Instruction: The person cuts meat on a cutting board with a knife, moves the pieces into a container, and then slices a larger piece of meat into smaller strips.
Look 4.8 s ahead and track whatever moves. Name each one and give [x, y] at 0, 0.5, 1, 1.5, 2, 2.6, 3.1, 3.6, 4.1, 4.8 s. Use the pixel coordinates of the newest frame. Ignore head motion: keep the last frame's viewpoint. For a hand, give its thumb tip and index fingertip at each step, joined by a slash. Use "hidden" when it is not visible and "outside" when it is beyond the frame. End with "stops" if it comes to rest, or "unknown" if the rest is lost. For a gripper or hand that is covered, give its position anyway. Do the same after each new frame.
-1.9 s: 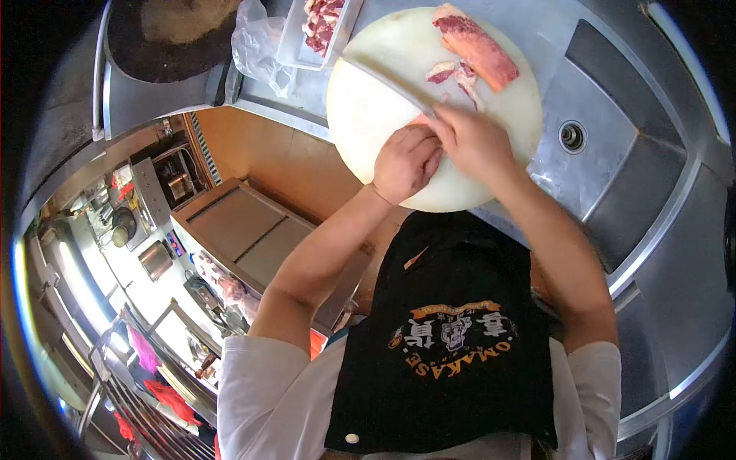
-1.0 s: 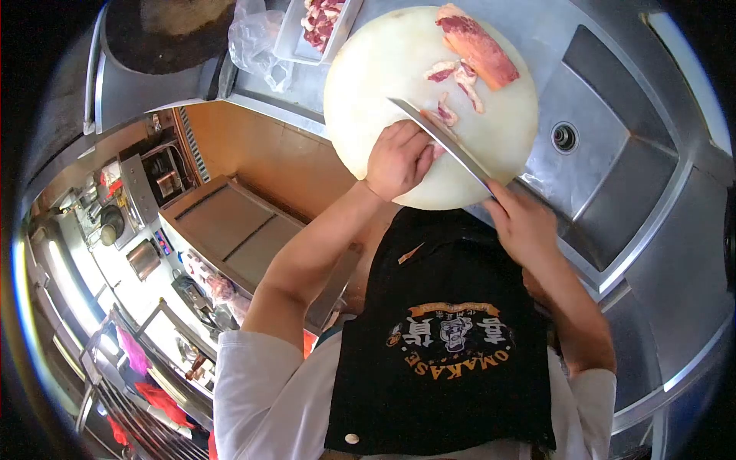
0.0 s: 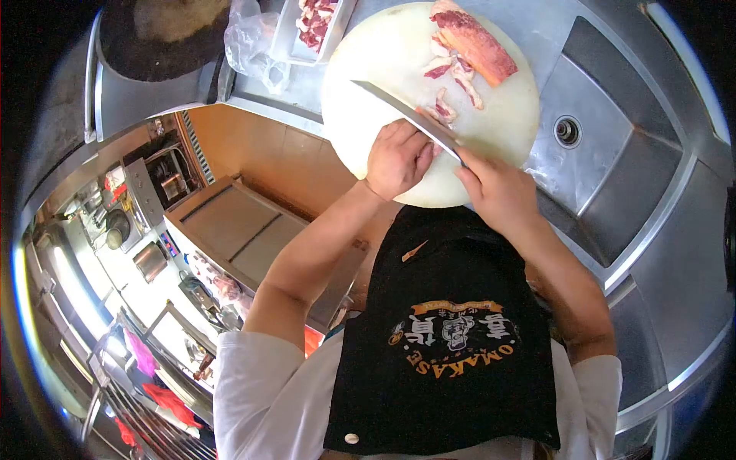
steel kitchen knife: [409, 116] [392, 51] [409, 115] [373, 76] [424, 130] [381, 64] [435, 139] [385, 99] [450, 158] [369, 75]
small fatty chunk of meat: [429, 128] [427, 127] [427, 126] [417, 118] [424, 126] [421, 129] [423, 126] [420, 141] [425, 128] [418, 133]
right hand: [467, 179]/[465, 155] [440, 104]/[439, 84] [459, 173]/[457, 148] [421, 108]/[420, 88] [471, 191]/[473, 165] [424, 106]/[424, 83] [481, 203]/[481, 176] [432, 143]/[431, 122] [492, 223]/[494, 195] [418, 101]/[414, 81]

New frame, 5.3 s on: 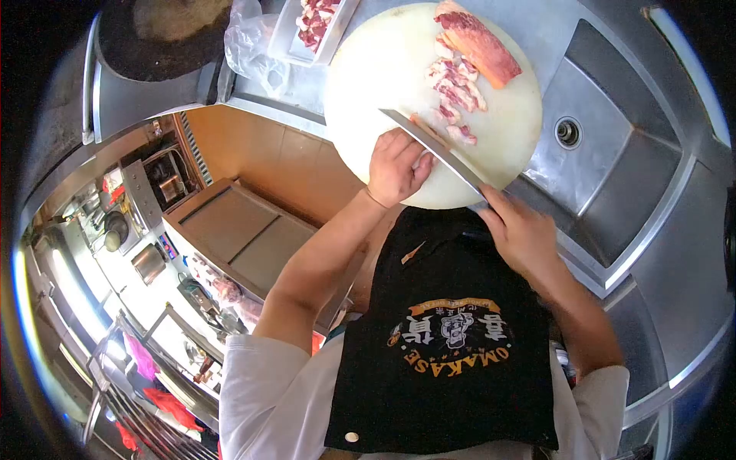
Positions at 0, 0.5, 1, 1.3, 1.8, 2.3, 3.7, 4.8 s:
steel kitchen knife: [437, 149] [384, 105] [454, 166] [418, 136] [395, 62] [411, 135] [441, 160] [416, 142]
small fatty chunk of meat: [427, 131] [423, 148] [424, 134] [424, 132] [421, 140] stops
right hand: [482, 212]/[481, 184] [434, 152]/[431, 130] [497, 233]/[498, 204] [464, 192]/[462, 166] [450, 120]/[447, 96] [454, 190]/[455, 164] [482, 220]/[483, 191] [463, 204]/[465, 177]

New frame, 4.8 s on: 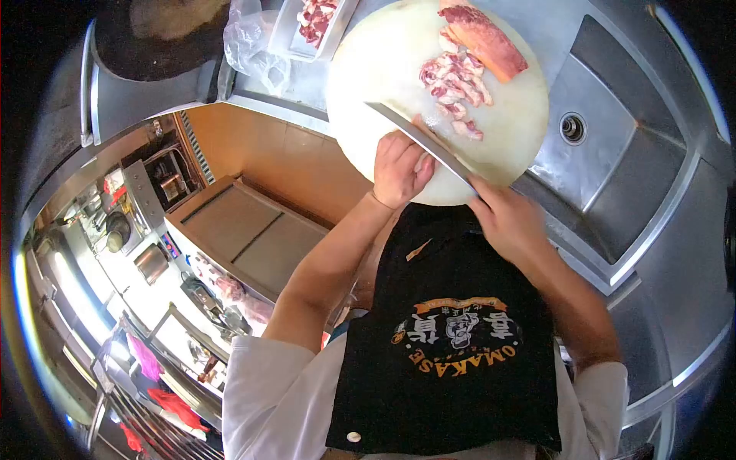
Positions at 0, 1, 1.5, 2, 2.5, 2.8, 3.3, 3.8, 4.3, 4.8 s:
steel kitchen knife: [423, 139] [389, 119] [369, 80] [429, 151] [378, 109] [416, 112] [386, 124] [374, 82] [412, 147] [367, 103]
small fatty chunk of meat: [427, 133] [424, 132] [424, 146] [425, 138] [421, 145] [427, 145] [421, 138] [423, 148] [420, 140] [403, 136]
right hand: [472, 202]/[473, 175] [446, 179]/[446, 152] [418, 111]/[418, 92] [479, 216]/[478, 187] [428, 158]/[431, 140] [464, 173]/[461, 145] [440, 183]/[440, 157] [426, 118]/[424, 98] [465, 209]/[463, 181] [417, 141]/[416, 121]

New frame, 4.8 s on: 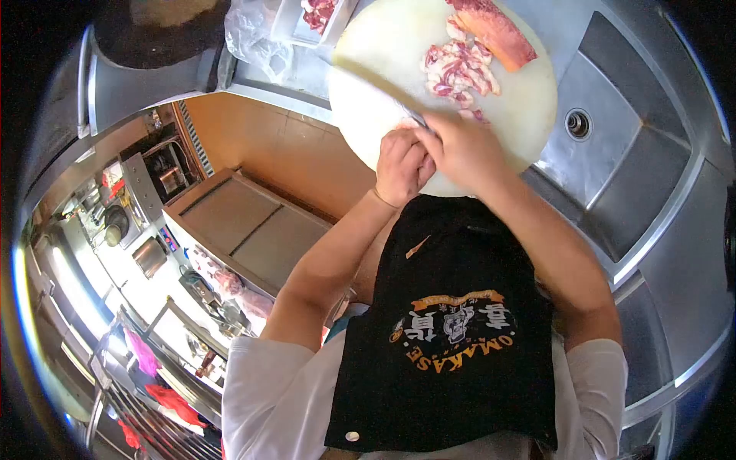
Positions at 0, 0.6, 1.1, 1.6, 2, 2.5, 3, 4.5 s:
steel kitchen knife: [374, 90] [446, 80] [438, 135] [390, 93] [363, 76] [432, 134] [440, 134] [350, 71]
small fatty chunk of meat: [411, 124] [404, 116] [415, 107] [417, 106] [398, 101] [413, 107] [413, 110] [409, 123]
left hand: [431, 153]/[431, 143] [409, 134]/[399, 112] [419, 132]/[418, 116] stops
right hand: [425, 130]/[424, 109] [501, 142]/[505, 121] [489, 210]/[492, 177] [447, 157]/[448, 130] [412, 110]/[412, 95] [485, 201]/[485, 171] [483, 192]/[485, 164] [399, 93]/[399, 78]

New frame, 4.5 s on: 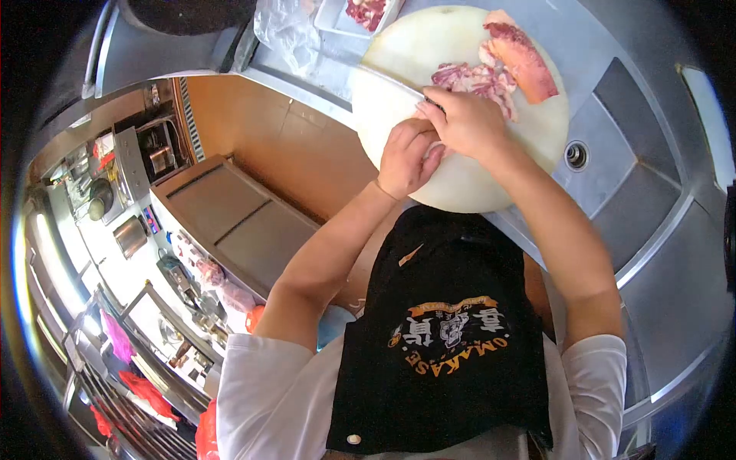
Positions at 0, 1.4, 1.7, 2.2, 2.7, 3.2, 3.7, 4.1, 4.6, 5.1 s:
steel kitchen knife: [384, 77] [445, 109] [443, 146] [409, 107] [445, 156] [454, 158] [448, 112] [408, 121] [450, 160] [433, 140]
right hand: [429, 108]/[430, 93] [485, 169]/[487, 144] [489, 217]/[492, 190] [452, 161]/[453, 141] [494, 224]/[497, 195] [487, 215]/[492, 191] [480, 171]/[483, 145] [454, 182]/[457, 157] [496, 235]/[499, 203] [479, 207]/[481, 183]

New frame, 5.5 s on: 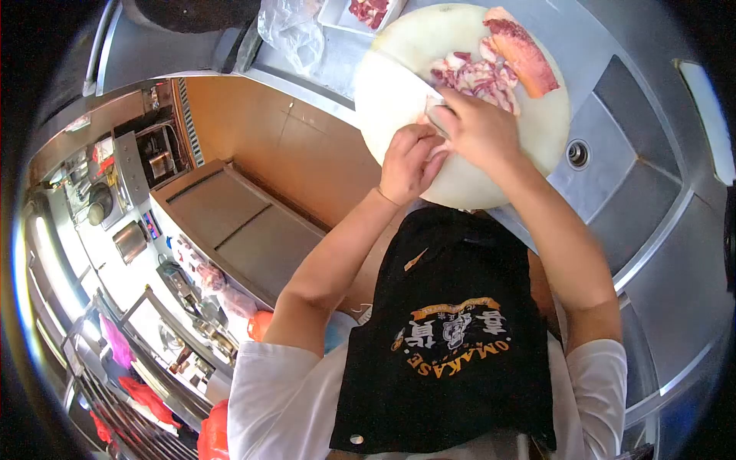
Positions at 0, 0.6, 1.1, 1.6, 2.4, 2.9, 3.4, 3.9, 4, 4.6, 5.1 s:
steel kitchen knife: [399, 75] [411, 118] [371, 80] [483, 116] [464, 156] [442, 132] [463, 157] [470, 160] [436, 130] [452, 130] [493, 160]
small fatty chunk of meat: [432, 128] [434, 132] [428, 145] [433, 132] [446, 134] stops
left hand: [441, 153]/[442, 141] [437, 154]/[436, 144] [434, 154]/[434, 141] [438, 149]/[432, 129] [448, 158]/[449, 143] [448, 155]/[448, 141] stops
right hand: [440, 108]/[441, 90] [462, 177]/[461, 151] [419, 113]/[425, 109] [512, 178]/[517, 163] [512, 221]/[514, 195] [488, 184]/[489, 168] [515, 220]/[514, 194] [514, 217]/[515, 195] [483, 178]/[485, 163] [505, 186]/[501, 167] [540, 221]/[536, 201]

